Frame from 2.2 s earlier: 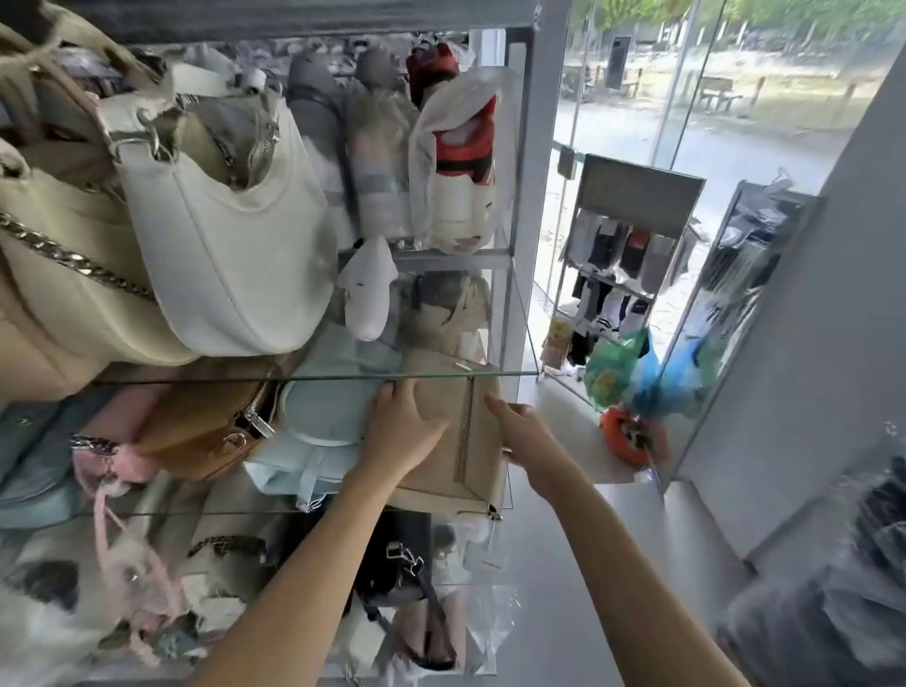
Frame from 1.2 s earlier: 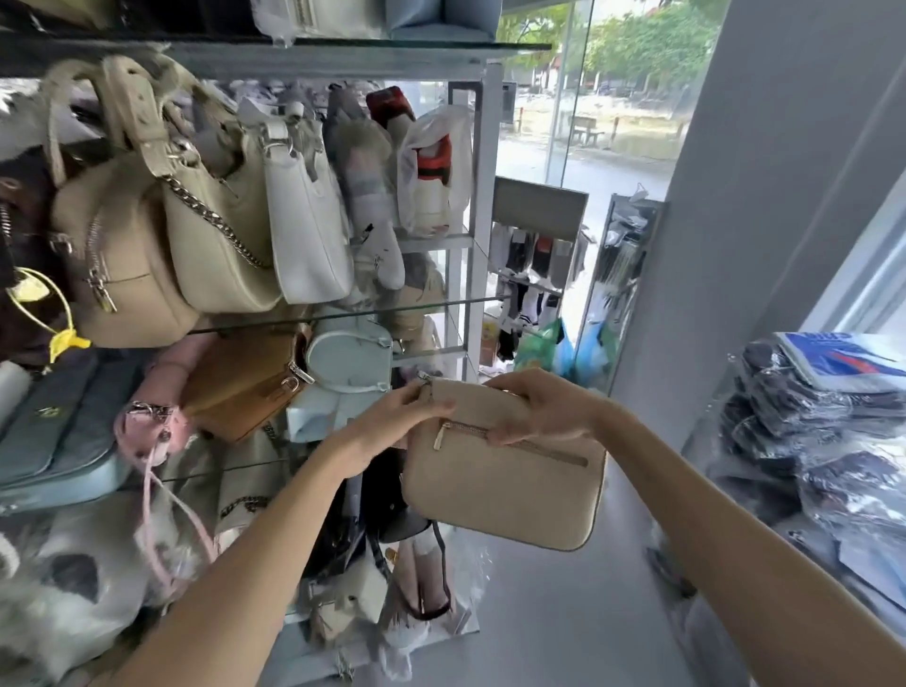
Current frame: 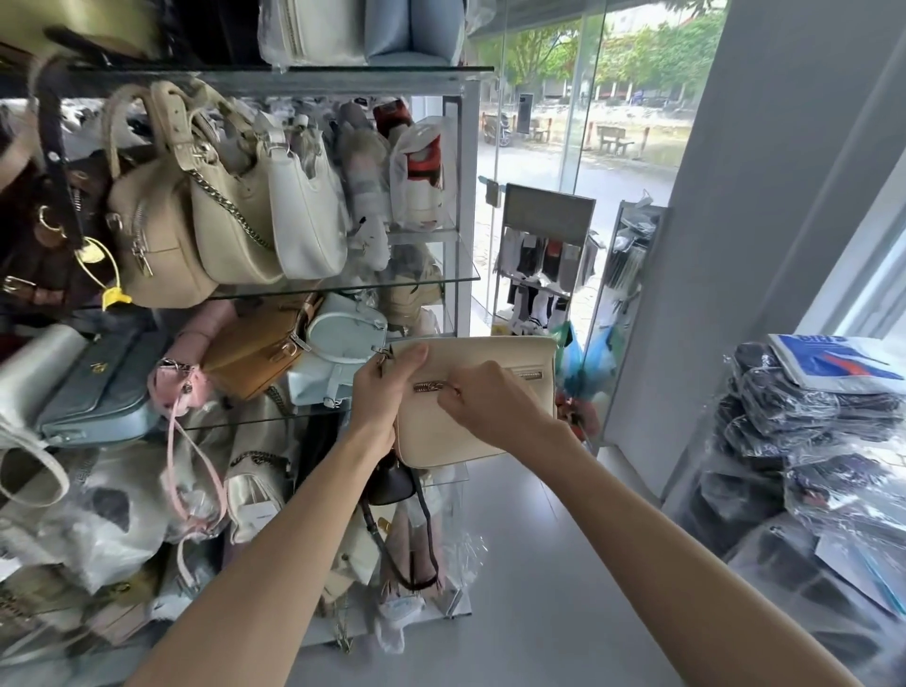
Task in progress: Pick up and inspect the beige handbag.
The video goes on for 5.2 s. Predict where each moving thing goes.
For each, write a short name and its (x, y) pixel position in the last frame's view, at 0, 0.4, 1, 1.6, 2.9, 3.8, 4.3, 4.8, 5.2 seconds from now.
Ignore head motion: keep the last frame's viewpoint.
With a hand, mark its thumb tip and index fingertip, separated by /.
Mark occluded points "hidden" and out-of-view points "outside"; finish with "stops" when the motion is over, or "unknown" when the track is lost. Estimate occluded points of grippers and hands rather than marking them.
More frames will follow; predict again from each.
beige flap handbag: (474, 401) (446, 399) (433, 377) (455, 357) (470, 397) (433, 400) (437, 377) (448, 379) (454, 411)
left hand: (429, 352)/(423, 355) (401, 353)/(399, 353) (404, 327)/(394, 332) (486, 333)/(457, 317) (474, 415)/(467, 375) (383, 319)/(374, 362) (389, 348)/(380, 333) (368, 316)/(381, 329) (388, 349)/(392, 361)
right hand: (449, 385)/(461, 402) (470, 379)/(492, 393) (416, 428)/(453, 353) (450, 371)/(454, 380) (516, 381)/(506, 384) (495, 375)/(478, 380) (494, 356)/(502, 360) (491, 324)/(508, 342) (414, 342)/(428, 351)

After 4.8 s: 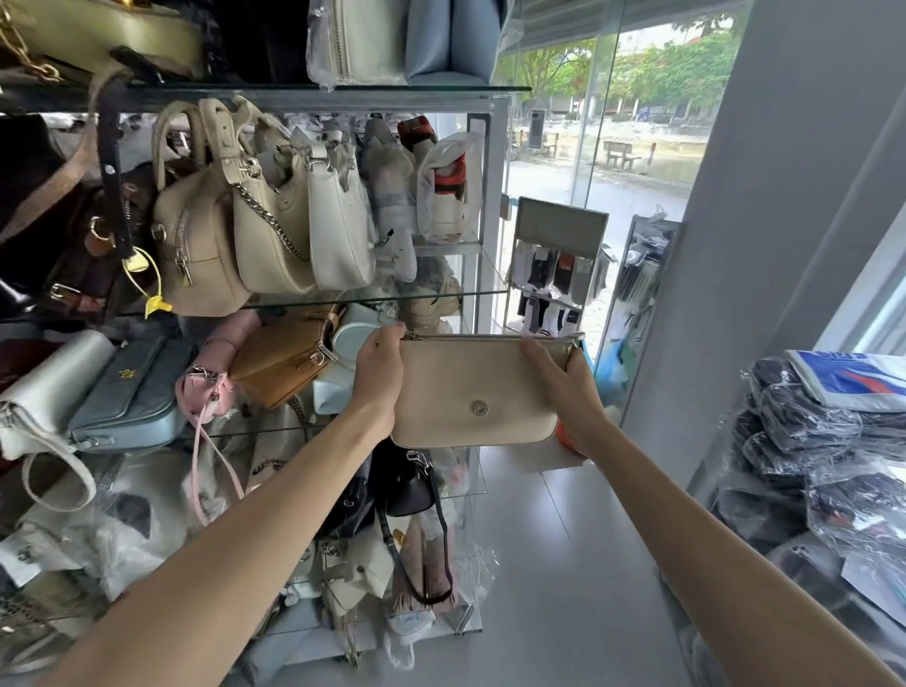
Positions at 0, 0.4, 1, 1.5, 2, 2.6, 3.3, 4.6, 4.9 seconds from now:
beige flap handbag: (478, 391) (485, 423) (470, 426) (445, 424) (467, 440) (485, 424) (491, 424) (455, 437) (458, 437)
left hand: (400, 327)/(413, 341) (419, 360)/(424, 372) (409, 366)/(414, 380) (377, 370)/(385, 379) (408, 366)/(416, 376) (427, 408)/(437, 337) (452, 376)/(453, 363) (433, 399)/(427, 375) (439, 403)/(427, 375)
right hand: (523, 337)/(536, 355) (448, 354)/(459, 362) (444, 361)/(461, 382) (531, 395)/(537, 398) (475, 408)/(469, 393) (483, 372)/(482, 377) (483, 378)/(476, 359) (504, 408)/(500, 421) (509, 413)/(516, 434)

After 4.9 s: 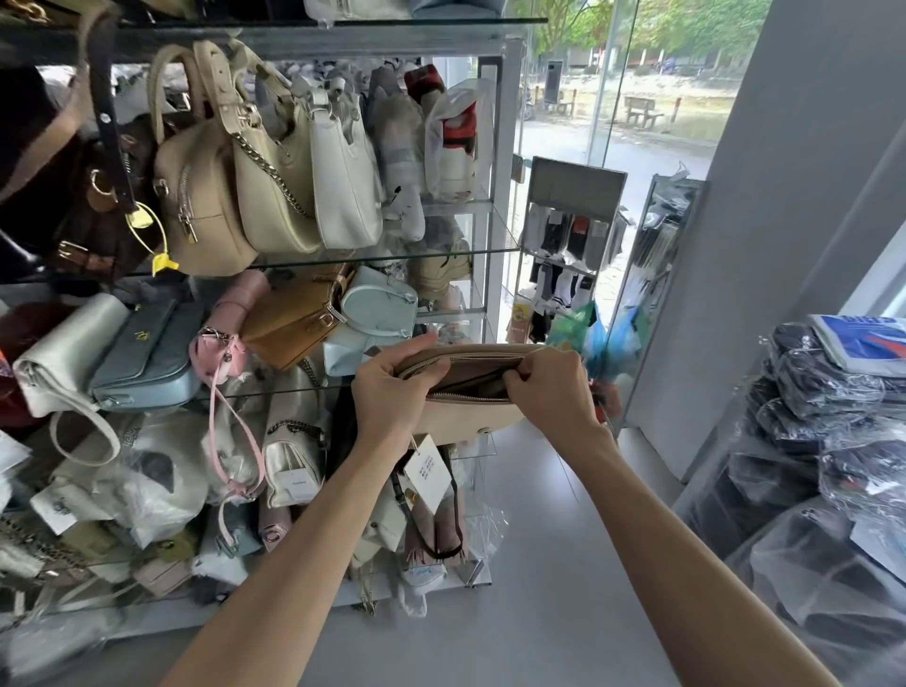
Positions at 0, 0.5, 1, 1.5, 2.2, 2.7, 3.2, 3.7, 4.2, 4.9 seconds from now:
beige flap handbag: (467, 395) (481, 405) (476, 408) (442, 399) (479, 414) (482, 433) (503, 427) (523, 413) (517, 413) (511, 440)
left hand: (447, 362)/(435, 333) (448, 377)/(437, 350) (443, 379)/(433, 348) (390, 367)/(368, 347) (410, 382)/(394, 398) (500, 348)/(504, 338) (518, 332)/(520, 321) (470, 375)/(478, 370) (460, 347)/(469, 368) (463, 342)/(465, 351)
right hand: (519, 373)/(525, 394) (444, 396)/(453, 412) (432, 404)/(431, 425) (528, 361)/(529, 341) (524, 345)/(538, 363) (501, 366)/(501, 352) (535, 313)/(530, 343) (606, 304)/(591, 325) (585, 306)/(574, 334) (587, 337)/(588, 363)

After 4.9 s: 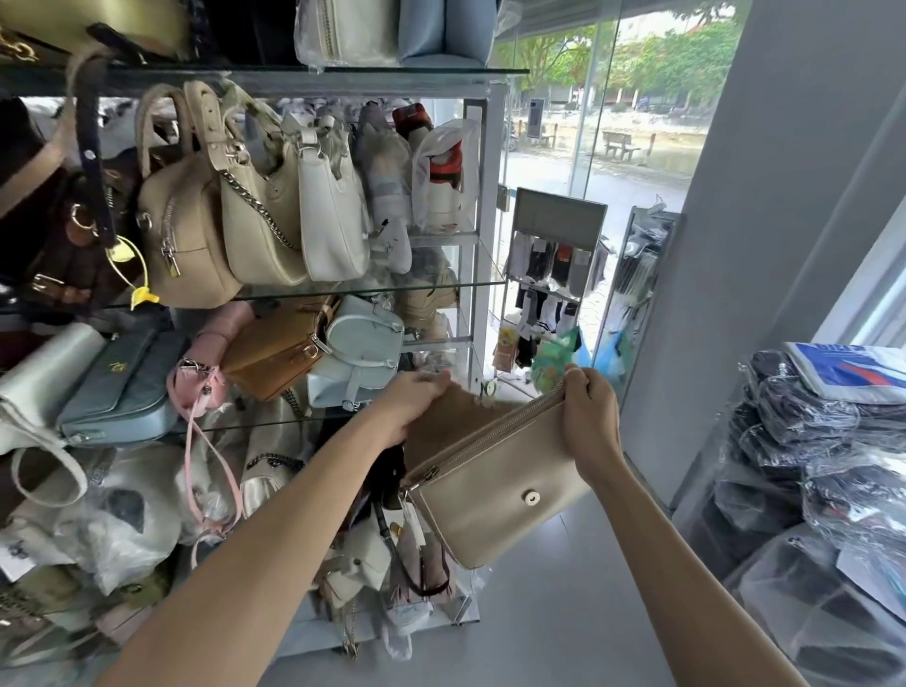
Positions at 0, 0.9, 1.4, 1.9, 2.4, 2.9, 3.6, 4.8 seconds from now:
beige flap handbag: (498, 475) (485, 367) (491, 366) (478, 367) (462, 392) (425, 378) (459, 369) (478, 365)
left hand: (449, 375)/(451, 383) (453, 190)/(469, 210) (437, 328)/(450, 331) (474, 382)/(488, 304) (459, 426)/(477, 345) (435, 386)/(448, 324) (469, 376)/(471, 294) (478, 313)/(462, 283)
right hand: (572, 369)/(574, 396) (499, 443)/(500, 400) (523, 378)/(533, 366) (527, 372)/(528, 364) (525, 385)/(518, 373) (501, 398)/(490, 379) (485, 388)/(491, 370) (511, 383)/(520, 365)

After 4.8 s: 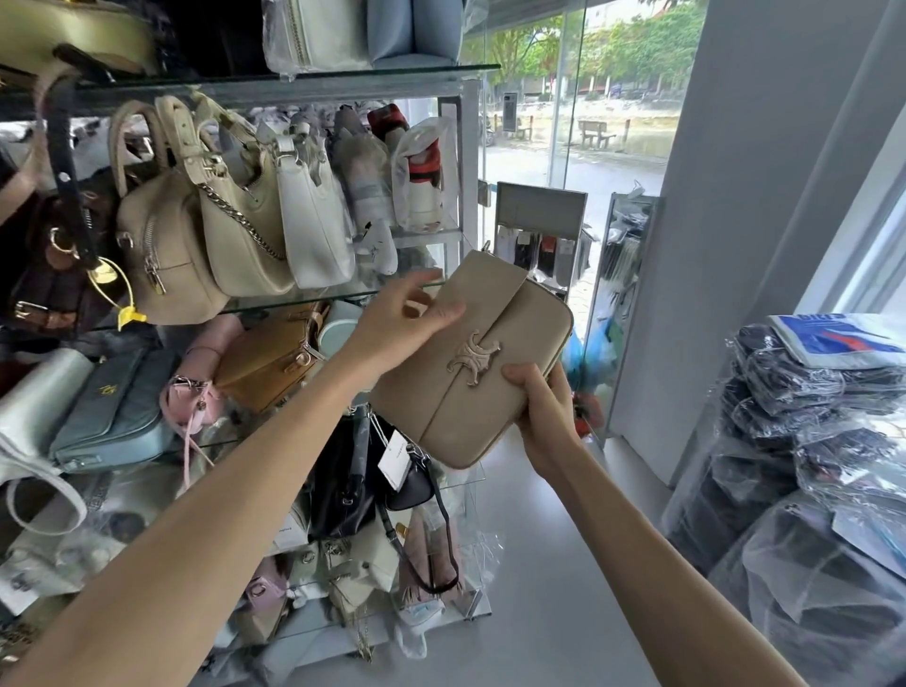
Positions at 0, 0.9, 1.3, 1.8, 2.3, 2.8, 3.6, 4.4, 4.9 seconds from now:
beige flap handbag: (471, 360) (465, 362) (507, 370) (498, 392) (463, 382) (485, 409) (466, 396) (467, 365) (466, 365)
left hand: (468, 309)/(450, 280) (474, 363)/(460, 357) (478, 288)/(452, 307) (454, 346)/(450, 347) (431, 344)/(422, 338) (453, 363)/(438, 364) (415, 340)/(415, 344) (392, 301)/(396, 308) (409, 295)/(404, 340)
right hand: (506, 375)/(514, 357) (453, 436)/(478, 368) (550, 355)/(564, 346) (558, 348)/(579, 344) (527, 375)/(541, 397) (445, 401)/(453, 424) (539, 338)/(524, 364) (547, 289)/(540, 311) (479, 330)/(523, 367)

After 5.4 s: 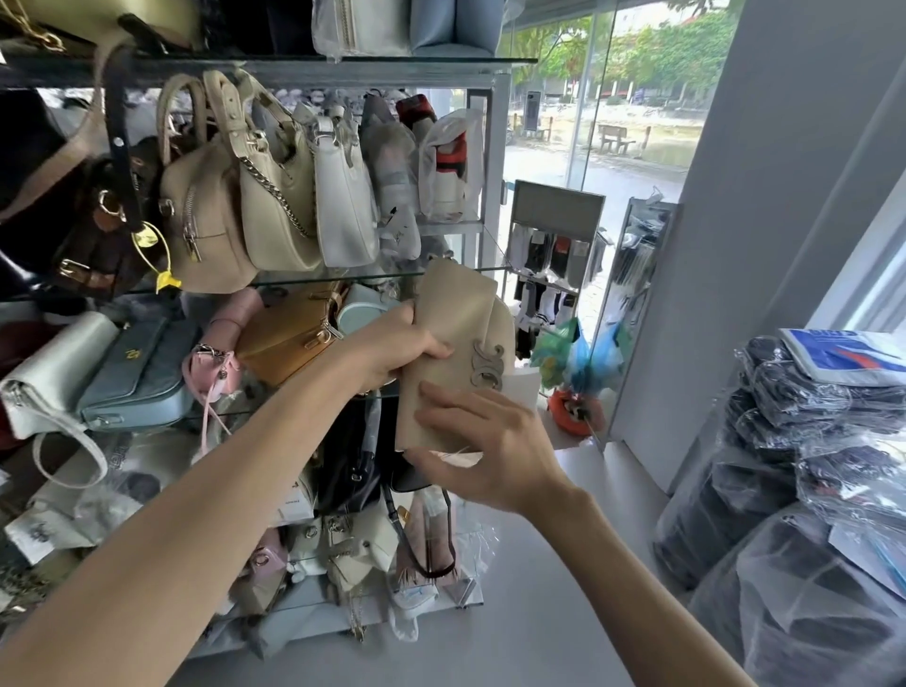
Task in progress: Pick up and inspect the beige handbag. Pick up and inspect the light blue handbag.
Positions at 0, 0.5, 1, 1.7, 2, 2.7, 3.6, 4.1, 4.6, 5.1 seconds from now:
beige flap handbag: (456, 357) (442, 408) (455, 380) (444, 367) (430, 365) (457, 307) (457, 320) (444, 316) stops
small light blue handbag: (364, 310) (364, 310) (364, 310) (364, 310) (364, 310) (364, 310) (375, 320) (377, 319) (384, 359) (372, 380)
left hand: (455, 354)/(444, 321) (450, 374)/(468, 331) (415, 340)/(419, 324) (400, 331)/(399, 311) (419, 344)/(415, 326) (481, 319)/(465, 319) (408, 368)/(385, 338) (390, 328)/(375, 327) (366, 363)/(352, 371) (362, 369)/(362, 392)
right hand: (410, 441)/(424, 410) (502, 347)/(502, 335) (533, 334)/(515, 347) (510, 327)/(501, 347) (466, 330)/(479, 353) (444, 286)/(443, 284) (456, 297)/(463, 282) (429, 301)/(426, 291) (391, 344)/(388, 333) (373, 404)/(385, 368)

